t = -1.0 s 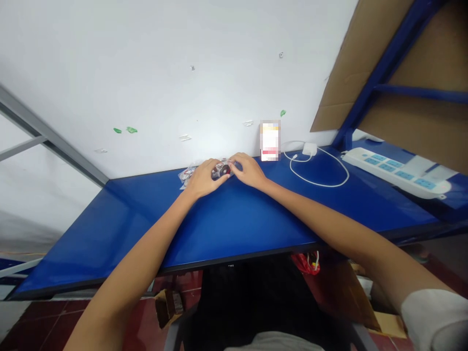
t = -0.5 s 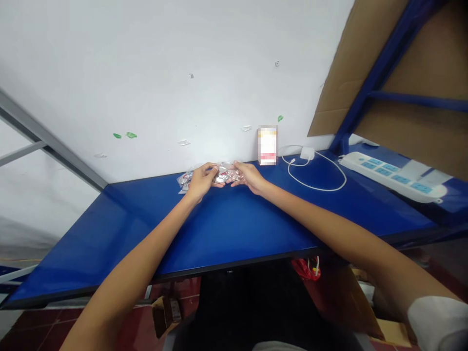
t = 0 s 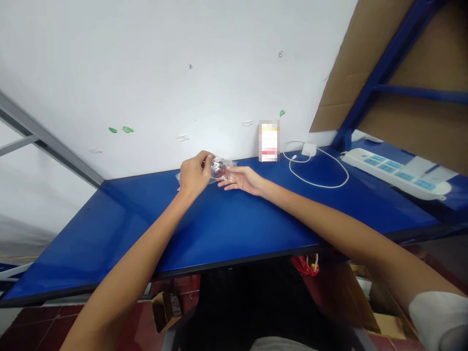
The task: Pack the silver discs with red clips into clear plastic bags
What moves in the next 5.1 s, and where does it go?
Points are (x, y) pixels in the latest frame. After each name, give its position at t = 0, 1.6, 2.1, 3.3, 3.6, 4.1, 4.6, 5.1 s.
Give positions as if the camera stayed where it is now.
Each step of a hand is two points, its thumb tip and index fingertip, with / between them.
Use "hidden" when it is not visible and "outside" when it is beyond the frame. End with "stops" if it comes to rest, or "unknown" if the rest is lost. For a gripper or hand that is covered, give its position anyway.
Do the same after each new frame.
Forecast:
clear plastic bag: (223, 170) (223, 174) (222, 174) hidden hidden (169, 173) stops
clear plastic bag: hidden hidden hidden (210, 175) (210, 175) (220, 173) (221, 168) (234, 165)
silver disc with red clip: (219, 169) (247, 172) stops
silver disc with red clip: hidden hidden hidden hidden hidden hidden (224, 171) (233, 168)
left hand: (211, 156)/(215, 158) (212, 162)/(215, 168) (211, 162)/(215, 167) (176, 171)/(170, 171) (188, 162)/(190, 161) (212, 165)/(215, 164) (220, 173)/(219, 157) (223, 167)/(228, 168)
right hand: (226, 167)/(220, 172) (247, 177)/(238, 177) (250, 178)/(242, 175) (244, 173)/(240, 171) (243, 170)/(238, 169) (236, 177)/(229, 169) (231, 160)/(228, 162) (236, 151)/(234, 152)

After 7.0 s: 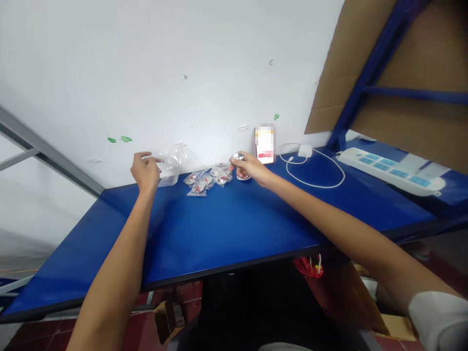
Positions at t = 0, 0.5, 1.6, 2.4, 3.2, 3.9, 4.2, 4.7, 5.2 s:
clear plastic bag: (185, 173) (166, 174) (172, 174) (174, 174) (168, 178) stops
silver disc with red clip: (238, 159) (235, 168) (237, 175) (250, 174) (246, 177) (247, 176) (248, 176) (248, 180) hidden
right hand: (229, 161)/(232, 162) (237, 171)/(230, 170) (238, 182)/(234, 178) (251, 185)/(240, 181) (243, 187)/(237, 182) (248, 185)/(240, 180) (247, 187)/(238, 179) (235, 168)/(231, 169) (232, 174)/(225, 169)

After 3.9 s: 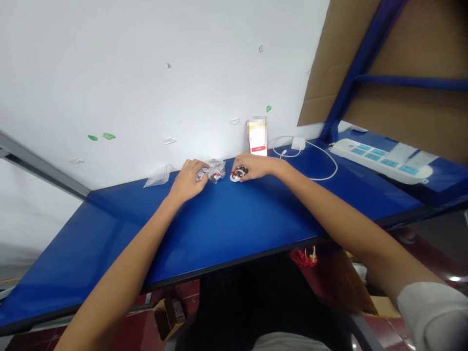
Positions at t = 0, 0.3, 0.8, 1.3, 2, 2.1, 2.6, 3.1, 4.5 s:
clear plastic bag: hidden (216, 175) (212, 173) (207, 170) (214, 166) (212, 165) (213, 164) (204, 168) (156, 174)
silver disc with red clip: hidden hidden hidden (202, 169) (213, 172) (214, 169) (216, 167) (215, 170) (231, 164)
left hand: (207, 175)/(211, 170) (220, 182)/(222, 175) (213, 180)/(214, 179) (199, 162)/(196, 166) (215, 173)/(211, 163) (215, 173)/(210, 161) (216, 172)/(208, 158) (199, 159)/(205, 153) (144, 175)/(140, 169)
right hand: (242, 181)/(233, 176) (241, 183)/(232, 175) (228, 164)/(224, 164) (225, 170)/(217, 165) (221, 161)/(223, 165) (221, 160)/(223, 161) (226, 156)/(223, 158) (221, 163)/(217, 165) (225, 156)/(224, 157)

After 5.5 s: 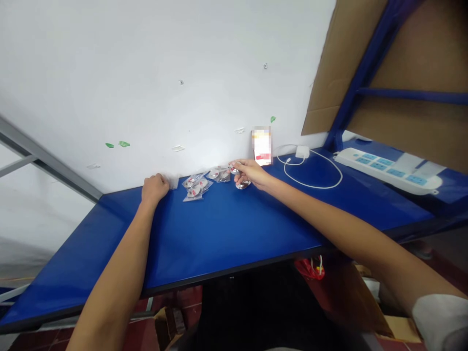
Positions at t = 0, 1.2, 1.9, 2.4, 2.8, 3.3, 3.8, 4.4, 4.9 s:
silver disc with red clip: (234, 168) (225, 176) (233, 191) (237, 192) (242, 194) (250, 191) (256, 193) (254, 187) (253, 188)
left hand: (165, 181)/(164, 182) (228, 176)/(229, 183) (236, 190)/(232, 198) (239, 194)/(235, 184) (237, 196)/(235, 195) (242, 202)/(246, 195) (247, 205)/(253, 201) (257, 211)/(261, 192) (195, 171)/(195, 167)
right hand: (231, 163)/(230, 166) (228, 173)/(224, 178) (244, 177)/(238, 179) (242, 172)/(246, 176) (241, 168)/(249, 174) (241, 167)/(248, 173) (242, 166)/(247, 172) (242, 165)/(248, 172) (239, 171)/(244, 177)

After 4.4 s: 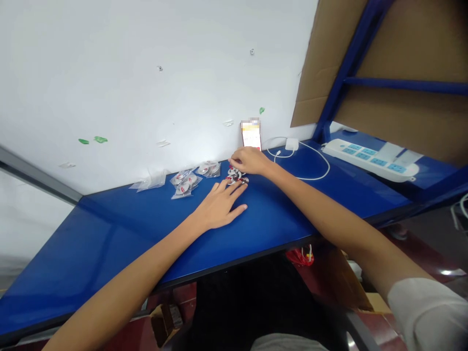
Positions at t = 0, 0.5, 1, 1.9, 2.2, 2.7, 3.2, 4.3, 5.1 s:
clear plastic bag: (181, 176) (181, 176) (181, 175) (173, 166) (192, 166) (209, 171) (203, 169) (182, 158) (189, 168)
silver disc with red clip: hidden hidden hidden (173, 172) (189, 171) (205, 173) (199, 168) (217, 157) (224, 153)
left hand: (247, 206)/(250, 186) (181, 168)/(181, 164) (188, 179)/(180, 169) (172, 166)/(179, 169) (192, 175)/(190, 167) (206, 166)/(207, 170) (193, 158)/(200, 160) (160, 146)/(174, 156) (179, 162)/(177, 161)
right hand: (231, 160)/(237, 166) (227, 166)/(233, 171) (227, 170)/(231, 175) (218, 175)/(220, 181) (215, 169)/(210, 171) (220, 156)/(211, 166) (214, 169)/(206, 172) (215, 155)/(215, 161) (221, 153)/(224, 160)

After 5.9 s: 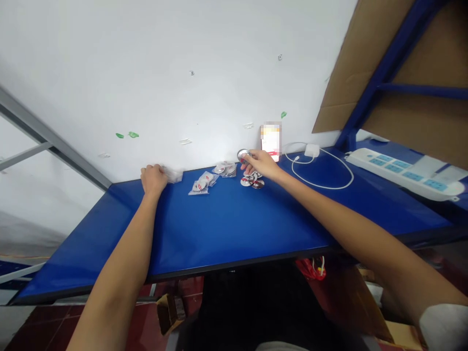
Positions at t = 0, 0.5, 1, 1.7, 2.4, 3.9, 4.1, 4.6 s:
silver disc with red clip: (243, 155) (241, 158) (235, 170) (233, 170) (242, 190) (251, 188) stops
left hand: (164, 176)/(163, 173) (174, 172)/(166, 168) (232, 176)/(236, 165) (230, 176)/(234, 173) (237, 190)/(241, 191) (245, 194)/(250, 199) (245, 193)/(249, 198) (210, 172)/(209, 175)
right hand: (239, 154)/(241, 161) (238, 157)/(240, 163) (230, 161)/(233, 170) (231, 174)/(232, 178) (249, 164)/(244, 163) (250, 167)/(248, 169) stops

